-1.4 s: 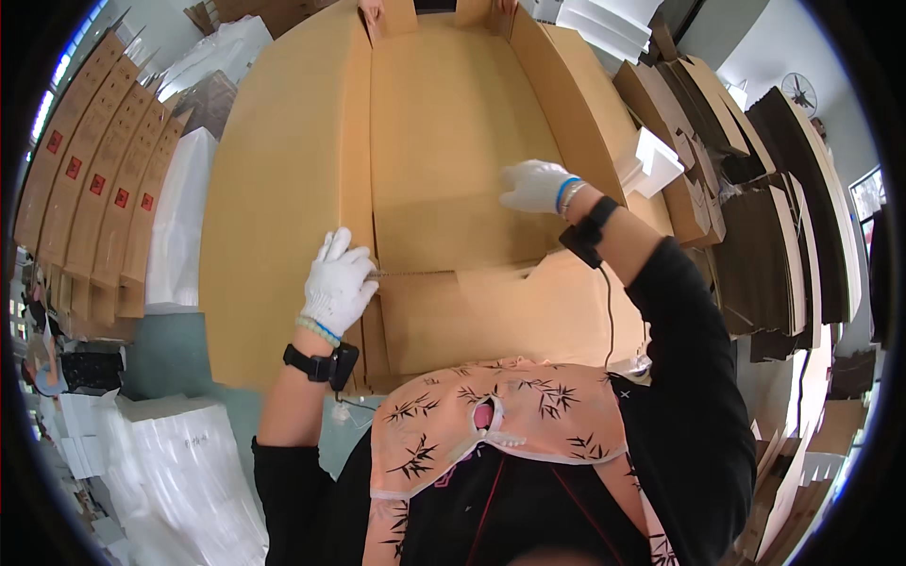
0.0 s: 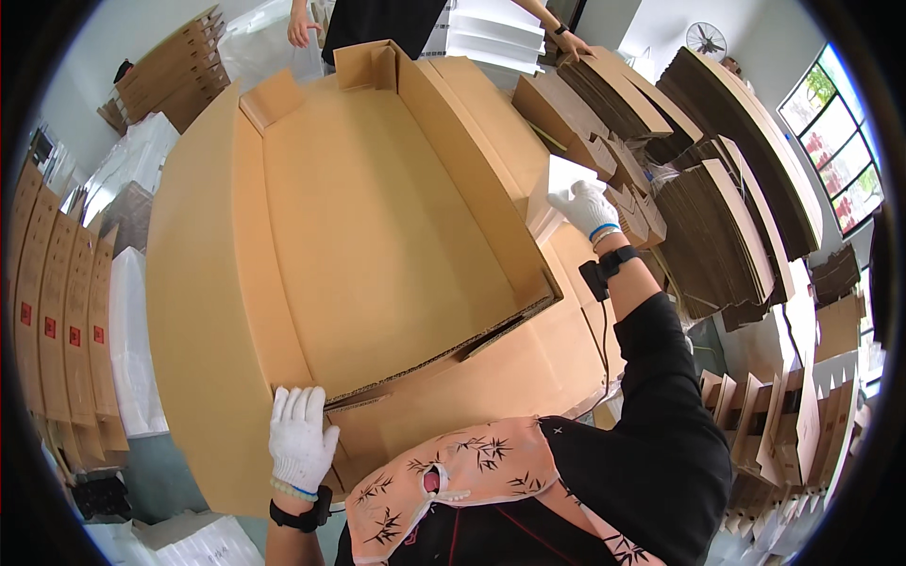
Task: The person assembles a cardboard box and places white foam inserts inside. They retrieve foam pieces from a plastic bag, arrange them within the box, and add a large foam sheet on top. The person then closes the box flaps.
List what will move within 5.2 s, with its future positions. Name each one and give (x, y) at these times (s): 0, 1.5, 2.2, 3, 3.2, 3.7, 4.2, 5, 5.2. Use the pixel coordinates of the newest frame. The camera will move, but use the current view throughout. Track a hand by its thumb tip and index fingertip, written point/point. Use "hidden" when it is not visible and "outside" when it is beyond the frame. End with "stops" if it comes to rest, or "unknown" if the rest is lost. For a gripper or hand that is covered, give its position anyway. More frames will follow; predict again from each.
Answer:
large open cardboard box: (382, 248) (353, 253) (351, 265) (328, 213) stops
white foam corner piece: (548, 209) (279, 377) (242, 368) stops
white foam corner piece: (569, 178) (279, 360) (387, 295) (464, 274) stops
small flat foam block: hidden hidden hidden (690, 405) (667, 411) (654, 411) (714, 314) (355, 338) (354, 339)
left hand: (332, 431)/(317, 393) (319, 424)/(303, 395) (319, 429)/(300, 394) (395, 442)/(397, 423) (407, 428)/(411, 410) (404, 422)/(403, 407) (377, 433)/(374, 419) (340, 466)/(336, 454) (338, 461)/(333, 458)
right hand: (552, 195)/(575, 193) (323, 386)/(303, 340) (425, 282)/(398, 264) (653, 392)/(674, 374) (643, 436)/(675, 431) (628, 441)/(653, 430) (701, 365)/(718, 356) (409, 316)/(403, 305) (408, 321)/(399, 304)

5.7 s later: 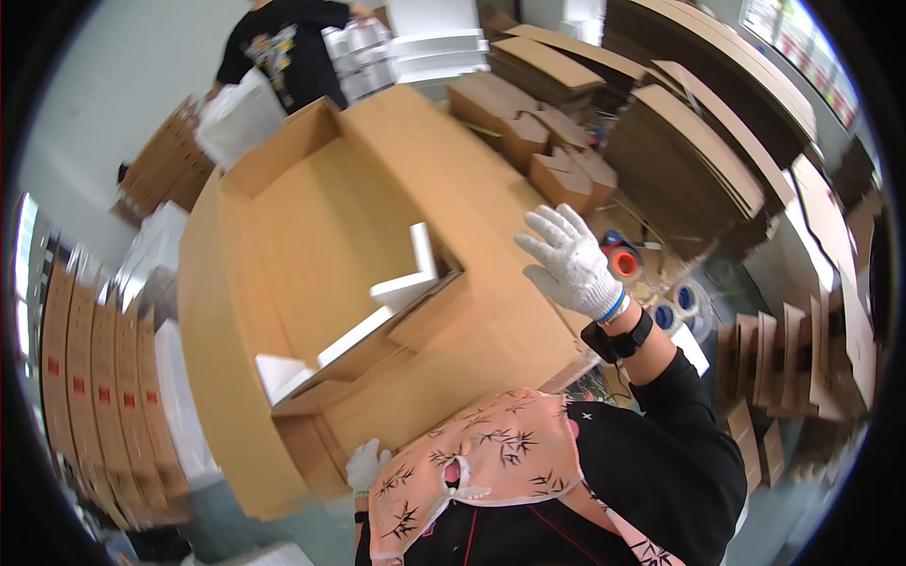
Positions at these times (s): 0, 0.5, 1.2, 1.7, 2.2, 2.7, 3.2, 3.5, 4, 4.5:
white foam corner piece: (416, 277) (416, 277) (416, 277) (416, 277) (423, 265) (396, 294) stops
long creased cardboard strip: hidden (731, 126) (731, 124) (747, 83) (623, 145) (445, 218) (338, 385) (334, 398) (344, 377) (322, 357)
left hand: (387, 454)/(376, 450) (423, 426)/(410, 423) (435, 431)/(422, 425) (413, 360)/(410, 341) (412, 289)/(412, 286) (299, 292)/(312, 273) (193, 474)/(188, 441) (220, 468)/(206, 449) (252, 436)/(242, 427) (229, 452)/(214, 438)
right hand: (539, 269)/(529, 237) (775, 198)/(788, 197) (775, 194)/(779, 195) (815, 205)/(818, 201) (773, 291)/(771, 272) (674, 252)/(662, 248) (536, 243)/(538, 257) (545, 259)/(543, 273) (573, 265)/(567, 275) (566, 292)/(542, 290)

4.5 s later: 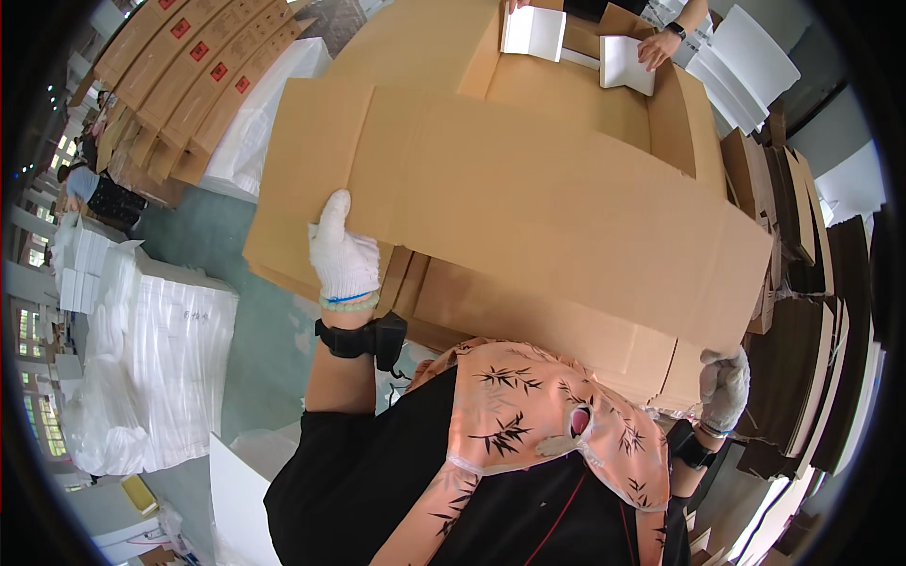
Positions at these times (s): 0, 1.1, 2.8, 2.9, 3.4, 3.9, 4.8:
white foam corner piece: (467, 184) (467, 184) (467, 184) (467, 184) (450, 161) (453, 164) (457, 168)
long creased cardboard strip: (531, 205) (566, 193) (559, 223) (566, 223) (570, 231) (573, 225) (568, 232)
left hand: (343, 195)/(333, 166) (337, 201)/(339, 174) (462, 178)/(456, 170) (467, 179)/(460, 173) (510, 211)/(499, 171) (501, 212)/(501, 173) (483, 235)/(476, 212)
right hand: (739, 371)/(716, 348) (738, 313)/(720, 305) (687, 244)/(684, 201) (685, 245)/(684, 206) (630, 249)/(630, 245) (632, 240)/(630, 239) (621, 255)/(631, 235)

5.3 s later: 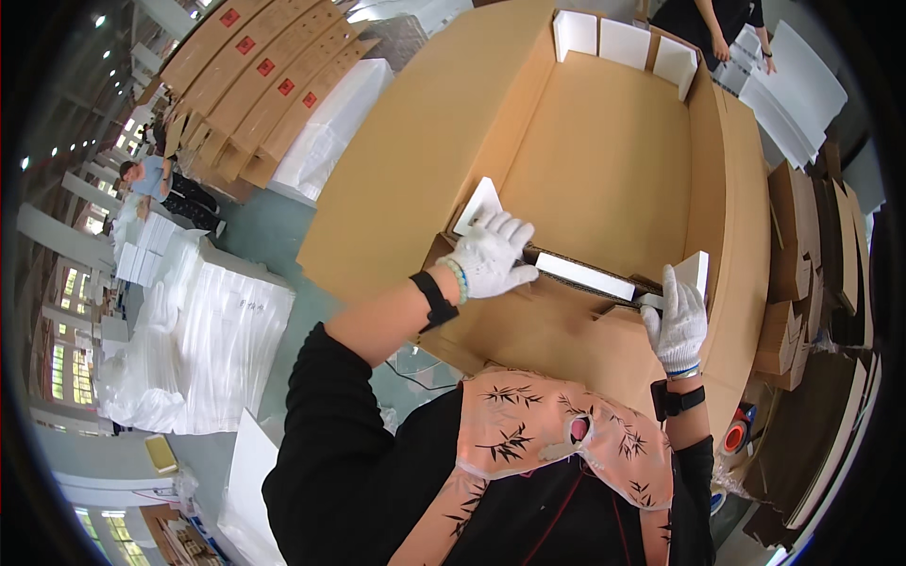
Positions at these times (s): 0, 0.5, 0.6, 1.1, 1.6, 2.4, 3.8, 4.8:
large white foam sheet: (248, 488) (248, 488) (248, 488) (248, 488) (248, 488) (248, 488) (265, 482) (258, 503)
left hand: (530, 271)/(524, 228) (540, 258)/(529, 222) (543, 255)/(533, 222) (541, 253)/(531, 222) (539, 254)/(529, 216) (539, 251)/(529, 212) (305, 463)/(287, 466) (315, 504)/(305, 500)
right hand: (646, 306)/(663, 277) (651, 293)/(661, 271) (651, 293)/(662, 271) (652, 291)/(663, 272) (651, 293)/(664, 273) (653, 288)/(665, 268) (418, 370)/(410, 341) (327, 482)/(325, 473)

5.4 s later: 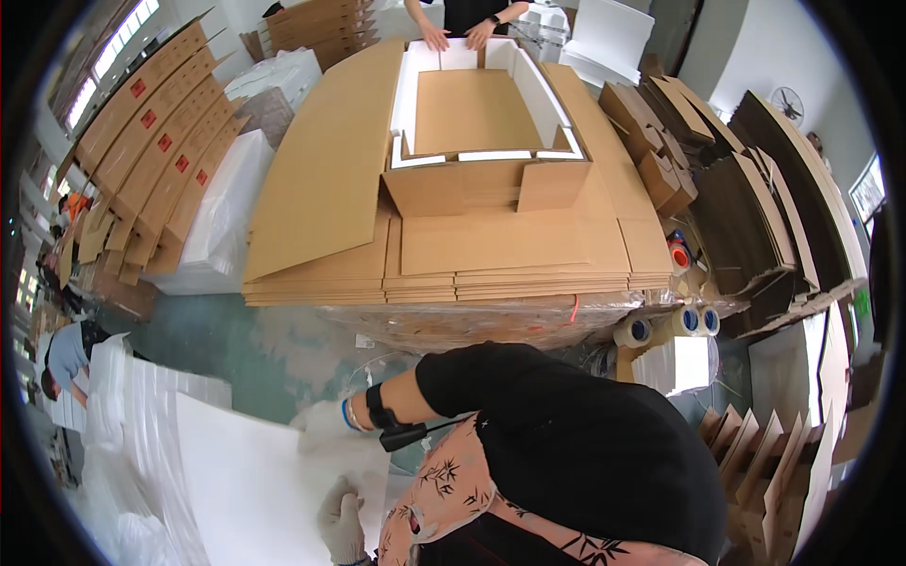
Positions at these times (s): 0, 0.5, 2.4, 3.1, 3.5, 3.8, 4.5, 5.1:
large white foam sheet: (276, 488) (308, 178) (489, 91) (525, 86) (746, 127) (755, 108) (785, 133) (800, 163)
left hand: (353, 498)/(347, 482) (399, 452)/(388, 437) (386, 204)/(371, 191) (387, 198)/(374, 185) (382, 187)/(371, 170) (382, 186)/(371, 168) (383, 186)/(370, 170) (391, 184)/(377, 166)
right hand: (306, 453)/(300, 442) (392, 264)/(369, 250) (550, 142)/(536, 149) (583, 142)/(566, 146) (762, 191)/(764, 191) (746, 143)/(753, 145) (751, 178)/(757, 183) (779, 230)/(799, 239)

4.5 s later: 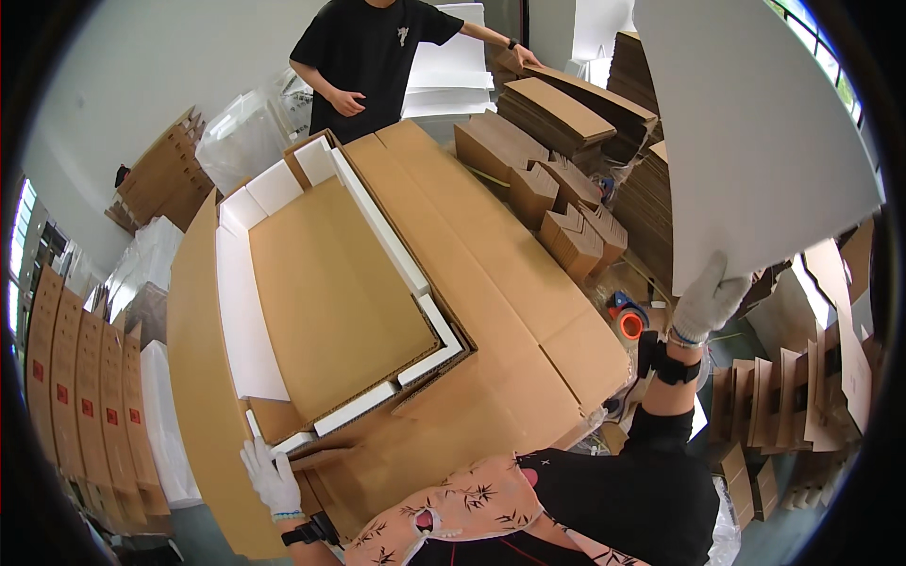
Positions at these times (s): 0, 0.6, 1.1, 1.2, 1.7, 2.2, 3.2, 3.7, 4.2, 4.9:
large open cardboard box: (333, 297) (333, 297) (333, 297) (333, 297) (333, 297) (333, 297) (333, 297) (333, 297) (333, 297) (297, 326)
large white foam sheet: (750, 134) (791, 196) (797, 184) (788, 166) (675, 129) (535, 140) (349, 207) (270, 338) (301, 322) (312, 309)
left hand: (278, 458)/(256, 442) (283, 451)/(259, 434) (278, 450)/(262, 440) (273, 443)/(260, 434) (300, 467)/(287, 446) (300, 467)/(285, 446) (301, 467)/(285, 448) (299, 465)/(286, 448) (291, 498)/(278, 480) (309, 550)/(292, 538)
right hand: (721, 257)/(728, 252) (776, 375)/(801, 352) (777, 408)/(805, 390) (787, 411)/(799, 378) (728, 368)/(772, 348) (682, 324)/(723, 303) (458, 340)/(455, 320) (378, 371)/(360, 357) (421, 364)/(389, 368) (372, 413)/(364, 419)

